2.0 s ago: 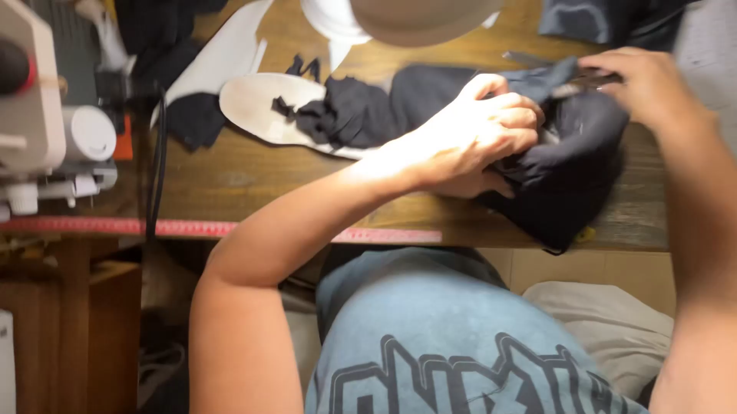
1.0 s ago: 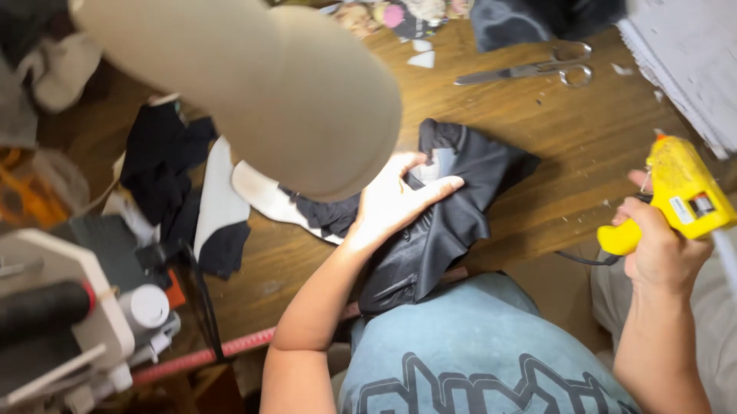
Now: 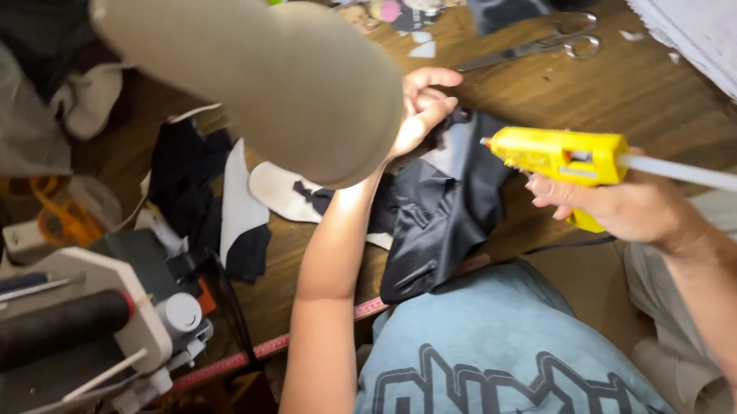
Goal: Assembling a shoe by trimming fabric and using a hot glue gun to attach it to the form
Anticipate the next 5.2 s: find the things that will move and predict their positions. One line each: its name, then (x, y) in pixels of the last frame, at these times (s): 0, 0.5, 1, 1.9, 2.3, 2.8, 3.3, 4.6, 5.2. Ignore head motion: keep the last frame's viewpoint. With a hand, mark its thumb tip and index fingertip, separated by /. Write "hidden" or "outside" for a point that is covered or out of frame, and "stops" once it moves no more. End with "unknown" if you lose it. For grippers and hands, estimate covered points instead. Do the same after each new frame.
yellow hot glue gun: (564, 161) (467, 140) (484, 136) (516, 130) (617, 131) (590, 158) (546, 142) stops
left hand: (451, 100)/(457, 82) (439, 99)/(455, 92) (438, 105)/(450, 103) (447, 116)/(455, 130) (425, 131)/(439, 103) (473, 127)/(458, 112) (416, 104)/(437, 119) (422, 136)/(428, 145) (441, 156)/(436, 150)
right hand: (541, 191)/(532, 181) (491, 146)/(511, 168) (505, 136)/(522, 159) (531, 136)/(537, 147) (633, 126)/(631, 123) (586, 172)/(626, 135) (594, 158)/(627, 122) (494, 86)/(496, 79) (532, 98)/(545, 79)

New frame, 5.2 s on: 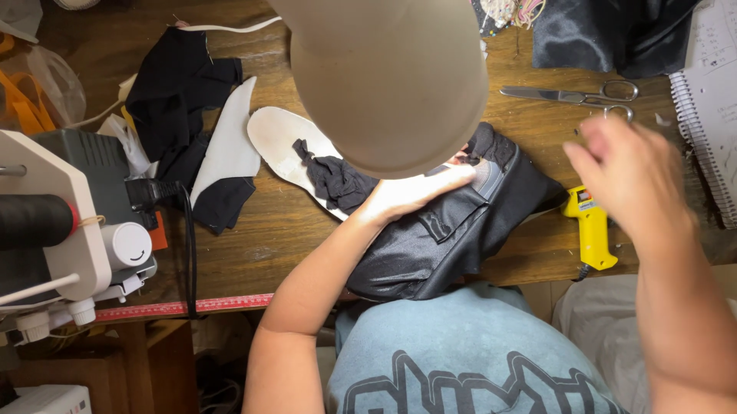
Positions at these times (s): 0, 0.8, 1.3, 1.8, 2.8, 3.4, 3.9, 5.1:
shoe form covered in black satin: (455, 219) (438, 228) (429, 234) (430, 236) (428, 232) (422, 231) (425, 234) (443, 230)
yellow hot glue gun: (590, 219) (577, 176) (500, 149) (514, 153) (525, 155) (554, 166) (596, 185) (591, 235)
left hand: (471, 177)/(462, 167) (465, 170)/(443, 177) (455, 165)/(432, 172) (448, 163)/(423, 172) (437, 164)/(406, 177) (444, 165)/(413, 179) (451, 163)/(433, 166) (473, 188)/(467, 149)
right hand: (567, 149)/(586, 136) (575, 219)/(568, 196) (521, 187)/(562, 210) (526, 184)/(532, 182) (527, 185)/(546, 185) (559, 192)/(557, 186) (605, 201)/(633, 181) (496, 141)/(470, 161)

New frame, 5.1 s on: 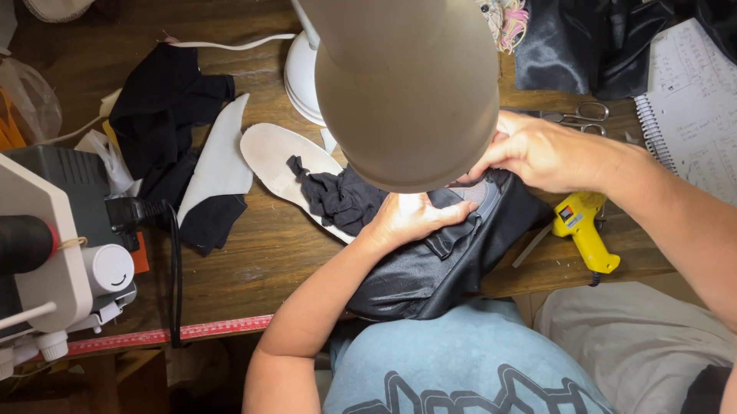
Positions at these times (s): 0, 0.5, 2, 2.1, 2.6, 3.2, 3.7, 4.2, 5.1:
shoe form covered in black satin: (443, 247) (442, 245) (408, 213) (404, 212) (398, 214) (400, 213) (401, 211) (413, 201) (425, 236)
left hand: (472, 206)/(464, 169) (470, 204)/(467, 162) (474, 223)/(466, 206) (473, 218)/(464, 207) (463, 211)/(448, 222) (445, 208)/(454, 227) (471, 208)/(470, 209) (490, 243)/(466, 192) (464, 199)/(449, 184)
right hand: (492, 161)/(467, 180) (518, 174)/(492, 156) (508, 198)/(499, 193) (528, 187)/(485, 184) (501, 273)/(442, 187) (505, 247)/(456, 180) (524, 218)/(477, 182) (610, 208)/(596, 230) (469, 211)/(474, 173)

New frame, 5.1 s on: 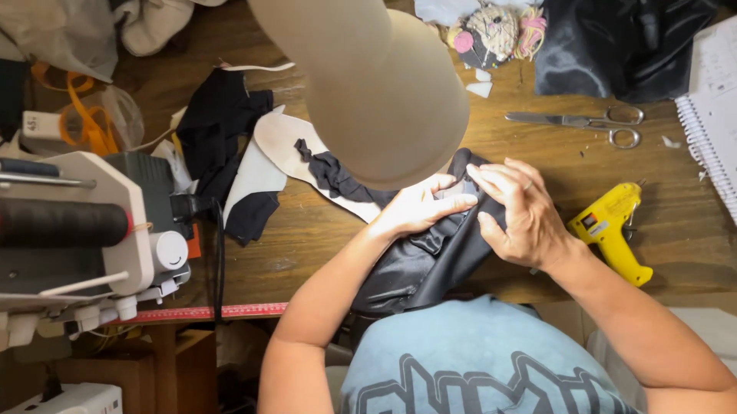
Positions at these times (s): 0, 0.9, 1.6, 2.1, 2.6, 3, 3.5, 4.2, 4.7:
shoe form covered in black satin: (435, 236) (443, 239) (439, 237) (439, 237) (436, 235) (433, 236) (439, 233) (416, 204) (401, 202)
metal scissors: (582, 122) (579, 120) (561, 202) (535, 207) (510, 189) (512, 190) (583, 144) (553, 210) (543, 246)
left hand: (474, 202)/(465, 188) (472, 193)/(485, 172) (441, 157)/(437, 170) (478, 177)/(477, 184) (480, 178)/(478, 166) (480, 174)/(479, 180) (460, 190)/(444, 186) (466, 191)/(446, 161) (454, 185)/(450, 194)
right hand: (477, 213)/(479, 175) (606, 146)/(604, 113) (605, 227)/(569, 197) (545, 264)/(546, 207) (519, 231)/(520, 185) (523, 215)/(524, 187) (568, 196)/(585, 150) (561, 255)/(543, 218) (596, 286)/(558, 288)

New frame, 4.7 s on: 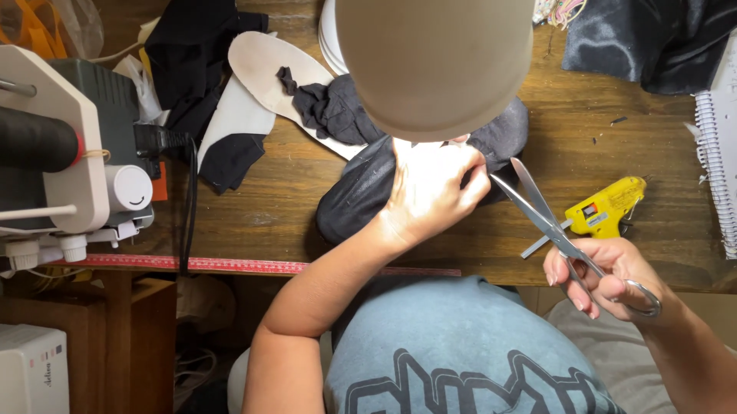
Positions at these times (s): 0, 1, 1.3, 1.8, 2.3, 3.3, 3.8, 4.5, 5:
shoe form covered in black satin: (415, 173) (431, 176) (437, 173) (443, 168) (442, 178) (438, 188) (434, 185) stops
metal scissors: (558, 238) (518, 213) (514, 206) (511, 214) (512, 209) (579, 124) (603, 215) (505, 209) (509, 209)
small black fabric strip: hidden hidden hidden hidden (446, 185) (270, 170) stops
left hand: (477, 161)/(470, 171) (473, 155)/(462, 172) (472, 159)/(469, 176) (481, 159)/(476, 176) (443, 182)/(451, 184) (490, 147)/(488, 137) (458, 148)/(454, 146) (465, 147)/(456, 153) (467, 155)/(455, 167)
right hand: (611, 285)/(559, 282) (526, 225)/(521, 255) (537, 210)/(516, 255) (518, 227)/(509, 256) (518, 254)/(522, 265) (586, 163)/(593, 141) (595, 279)/(598, 257) (507, 245)/(503, 255) (493, 238)/(519, 247)

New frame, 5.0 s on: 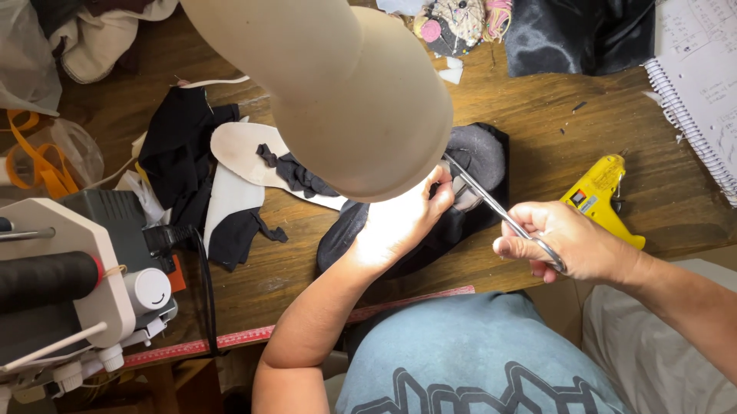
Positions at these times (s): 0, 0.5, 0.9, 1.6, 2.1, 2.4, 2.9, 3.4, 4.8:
shoe form covered in black satin: (424, 207) (413, 211) (423, 213) (471, 209) (483, 241) (483, 246) (486, 257) (493, 255) (471, 238)
metal scissors: (501, 213) (576, 194) (520, 105) (570, 106) stops
left hand: (444, 177)/(436, 190) (316, 176)/(321, 165) (417, 106)/(409, 112) (455, 131)/(442, 112) (469, 156)/(462, 115) (456, 133)/(453, 111) (456, 137)/(454, 128) (485, 145)/(471, 123) (457, 136)/(446, 118)
right hand: (493, 245)/(521, 248) (580, 268)/(581, 228) (570, 125)/(541, 101) (489, 128)/(489, 93) (482, 146)/(474, 125) (487, 137)/(479, 118) (478, 150)/(478, 157) (471, 147)/(480, 156) (452, 150)/(451, 157)

